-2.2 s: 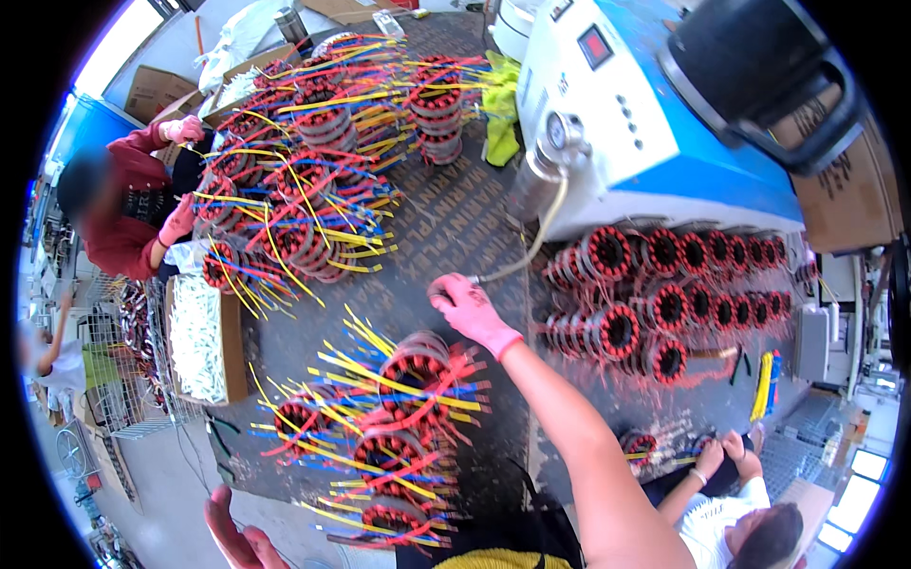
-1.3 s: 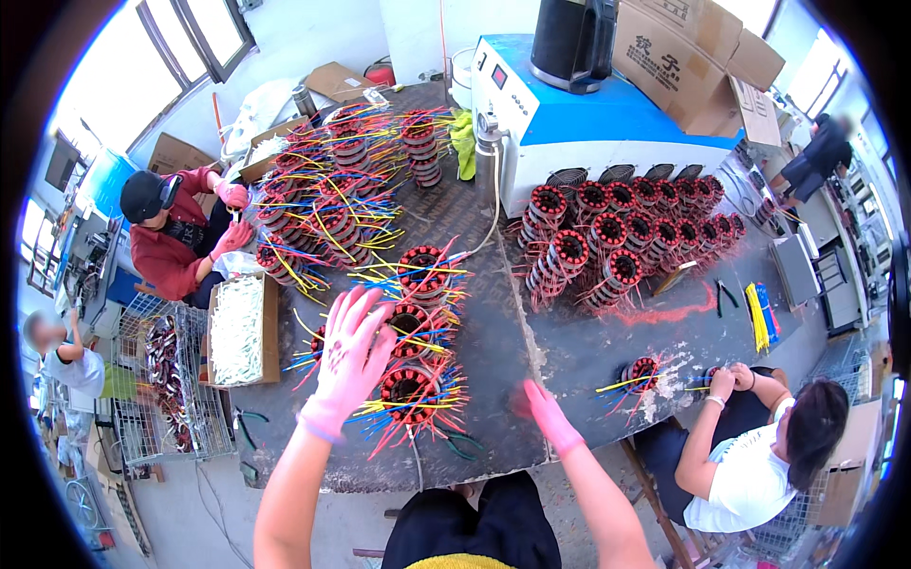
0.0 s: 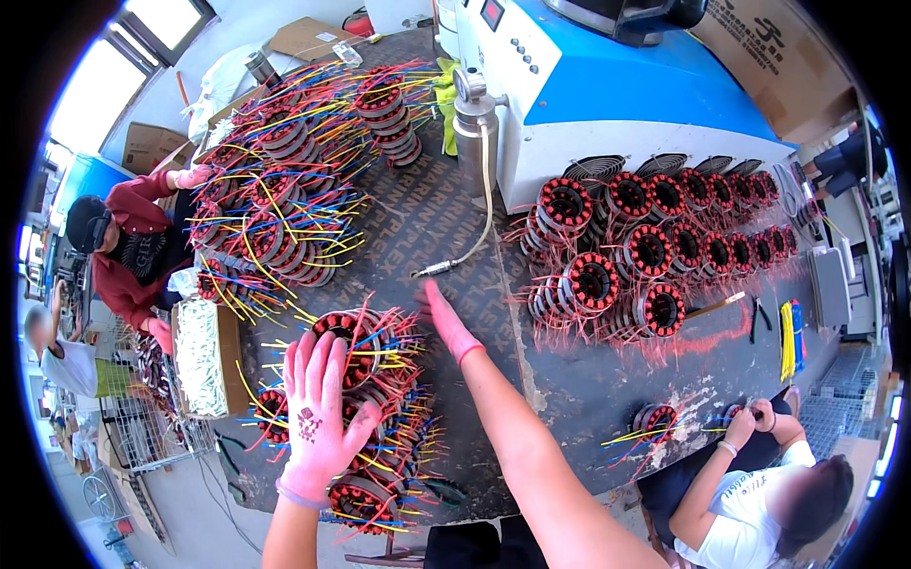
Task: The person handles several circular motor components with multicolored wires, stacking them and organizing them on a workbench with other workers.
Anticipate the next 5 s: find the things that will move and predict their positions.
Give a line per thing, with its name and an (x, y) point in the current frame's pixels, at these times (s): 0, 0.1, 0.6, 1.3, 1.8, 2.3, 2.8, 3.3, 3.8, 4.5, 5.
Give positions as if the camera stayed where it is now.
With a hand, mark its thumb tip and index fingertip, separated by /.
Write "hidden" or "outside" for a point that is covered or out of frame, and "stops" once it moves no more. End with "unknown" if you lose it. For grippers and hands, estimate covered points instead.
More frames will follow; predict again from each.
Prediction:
stack of wired red stators: (387, 118) (387, 118) (387, 118) (387, 118) (387, 118) (387, 118) (387, 118) (371, 117) (367, 105) (354, 85) (352, 94)
left hand: (373, 405)/(341, 342) (361, 410)/(330, 348) (345, 410)/(319, 351) (342, 393)/(324, 341) (349, 387)/(324, 337) (354, 397)/(328, 341) (379, 427)/(342, 367) (375, 435)/(344, 374) (380, 449)/(349, 389) (381, 436)/(352, 374) (381, 433)/(350, 367)
right hand: (419, 285)/(412, 289) (386, 294)/(380, 304) (372, 296)/(372, 321) (464, 379)/(459, 384) (453, 411)/(449, 414) (443, 332)/(440, 331) (399, 165)/(408, 183) (398, 150)/(397, 159) (395, 128)/(388, 136) (347, 124)/(353, 87) (367, 105)/(373, 88)

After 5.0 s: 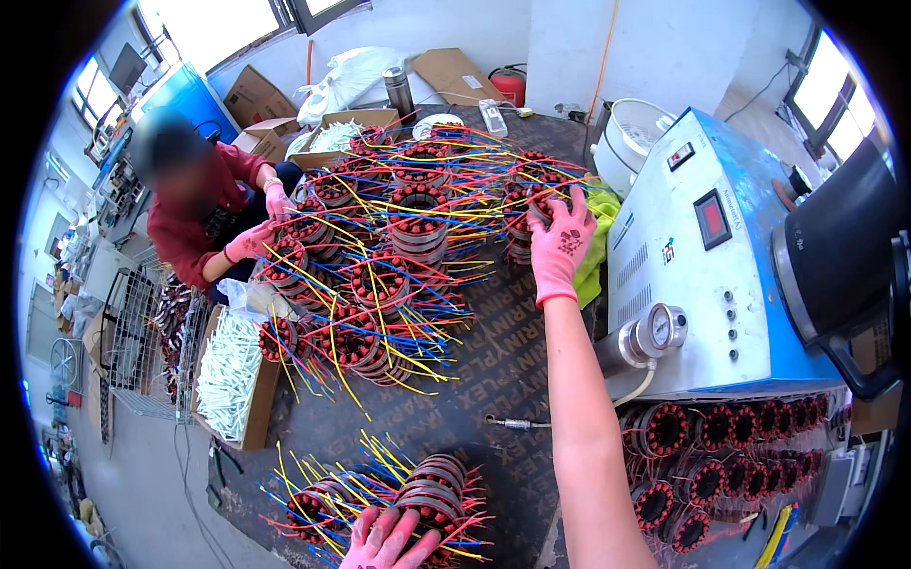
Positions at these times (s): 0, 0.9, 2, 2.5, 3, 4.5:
stack of wired red stators: (363, 346) (363, 346) (363, 346) (363, 346) (383, 348) (517, 302)
left hand: outside/(436, 533) outside/(437, 531) outside/(409, 545) (337, 388)/(346, 376) (397, 390)/(396, 369) (513, 365)/(513, 337)
right hand: (533, 219)/(548, 204) (529, 218)/(527, 194) (531, 478)/(533, 459) (370, 409)/(382, 387) (344, 363)/(373, 352) (518, 317)/(531, 306)

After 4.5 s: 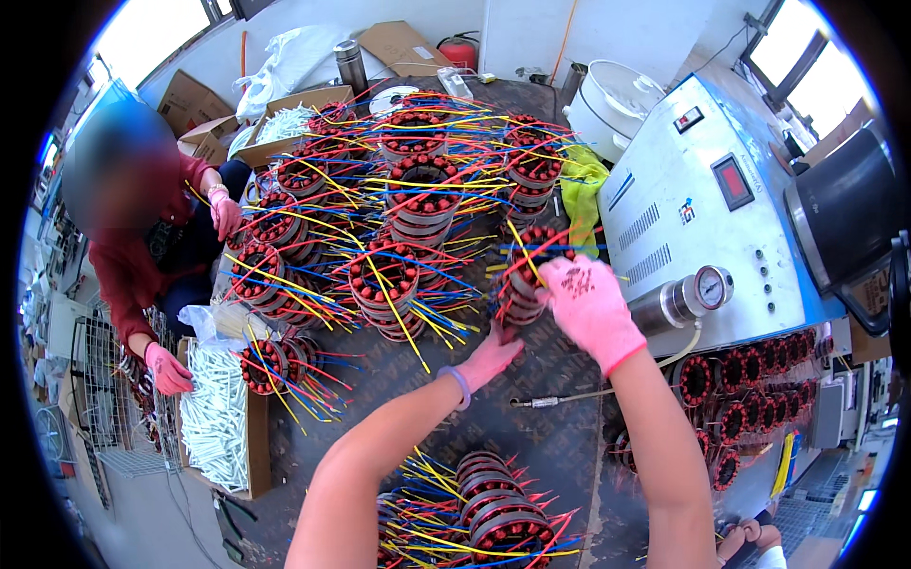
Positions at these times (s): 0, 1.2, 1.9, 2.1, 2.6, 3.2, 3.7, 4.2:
stack of wired red stators: (530, 277) (532, 231) (522, 211) (534, 202) (525, 219) stops
left hand: (521, 343)/(513, 313) (461, 439)/(468, 403) (353, 502)/(359, 456) (328, 490)/(334, 449) (268, 498)/(279, 465) (248, 566)/(250, 533) outside outside
right hand: (540, 294)/(552, 280) (540, 256)/(524, 259) (532, 232)/(511, 235) (544, 223)/(521, 223) (530, 253)/(523, 277) (703, 488)/(646, 455) outside (397, 545)/(406, 533)

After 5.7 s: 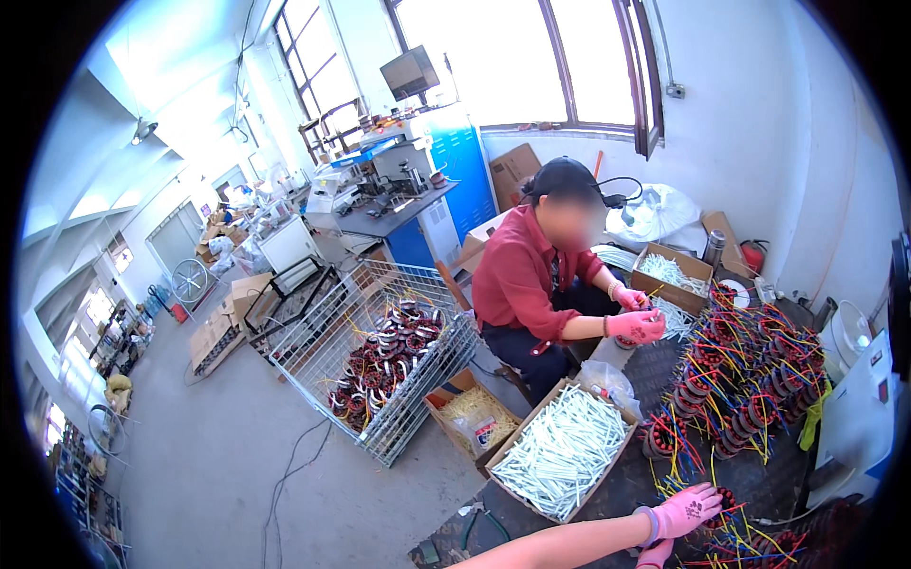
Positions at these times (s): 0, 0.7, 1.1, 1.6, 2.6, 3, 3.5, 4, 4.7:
stack of wired red stators: (707, 514) (714, 510) (673, 518) stops
left hand: (703, 517)/(719, 505) (668, 550)/(694, 520) outside/(474, 545) outside (306, 445)/(313, 442) (285, 426)/(287, 428) (274, 390)/(277, 391) (277, 387)/(281, 388) (283, 387)/(287, 389)
right hand: (673, 526)/(665, 522) (625, 525)/(617, 524) outside outside (418, 465)/(429, 472) (338, 400)/(345, 393) (336, 405)/(347, 412) (336, 394)/(345, 400) (323, 413)/(332, 416)

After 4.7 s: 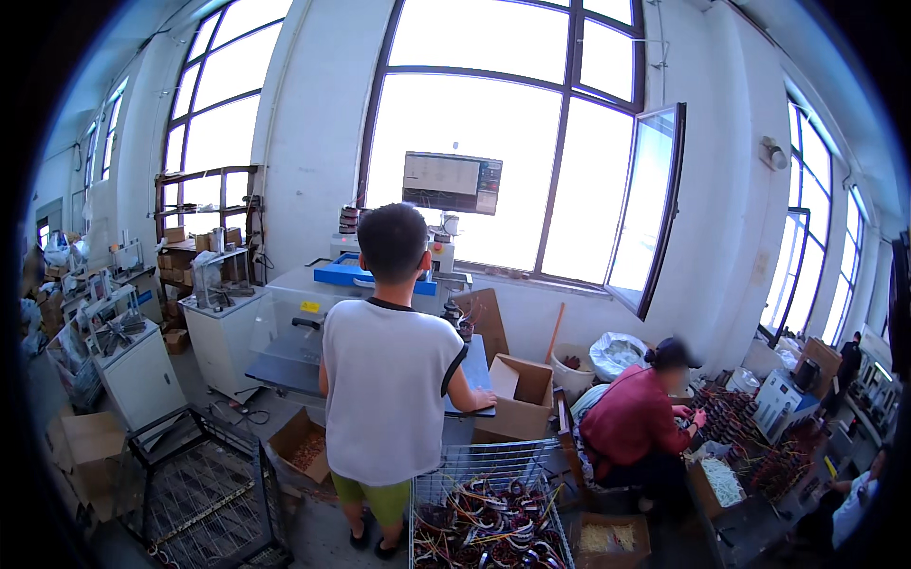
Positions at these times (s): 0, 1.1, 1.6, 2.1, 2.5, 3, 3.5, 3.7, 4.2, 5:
single stator with colored wires: hidden hidden hidden (846, 492) (833, 498) (778, 514) (726, 530) (626, 519) (578, 560) (518, 546)
left hand: outside outside outside outside outside (768, 549)/(750, 547) (711, 537)/(707, 531) (637, 521)/(617, 518) (582, 543)/(574, 546) (532, 543)/(514, 537)
right hand: outside outside outside (824, 525)/(814, 535) (830, 503)/(825, 502) (769, 522)/(765, 528) (738, 538)/(720, 555) (741, 534)/(724, 547) (744, 536)/(738, 543) (757, 534)/(745, 542)

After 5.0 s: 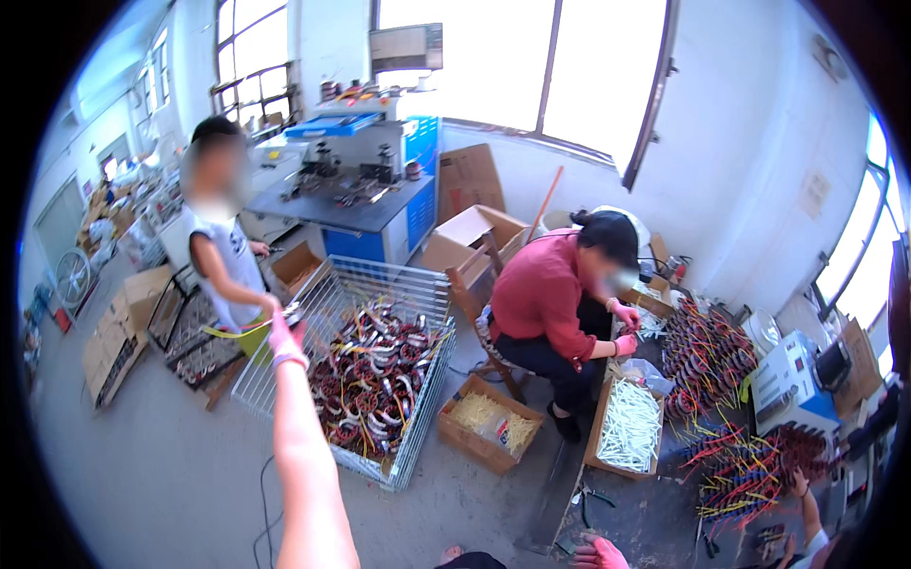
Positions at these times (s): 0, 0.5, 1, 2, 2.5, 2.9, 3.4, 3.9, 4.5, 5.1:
stack of wired red stators: (709, 450) (709, 450) (709, 450) (709, 450) (706, 443) (709, 429) (732, 422) (744, 413) (761, 407) (731, 431)
single stator with colored wires: (290, 321) (248, 332) hidden hidden hidden hidden hidden hidden hidden hidden
left hand: (273, 307)/(285, 309) (373, 422)/(378, 427) (386, 450)/(391, 456) (683, 461)/(687, 437) (718, 447)/(728, 429) (725, 431)/(730, 416) (739, 422)/(746, 415) (740, 411)/(745, 411) (742, 406)/(741, 406) (711, 441)/(709, 444)
right hand: (595, 541)/(583, 538) (589, 543)/(577, 538) (614, 557)/(598, 556) (681, 488)/(670, 487) (685, 465)/(675, 454) (684, 450)/(680, 443) (699, 427)/(694, 422) (668, 430)/(661, 425) (767, 406)/(762, 406) (744, 413)/(736, 417)

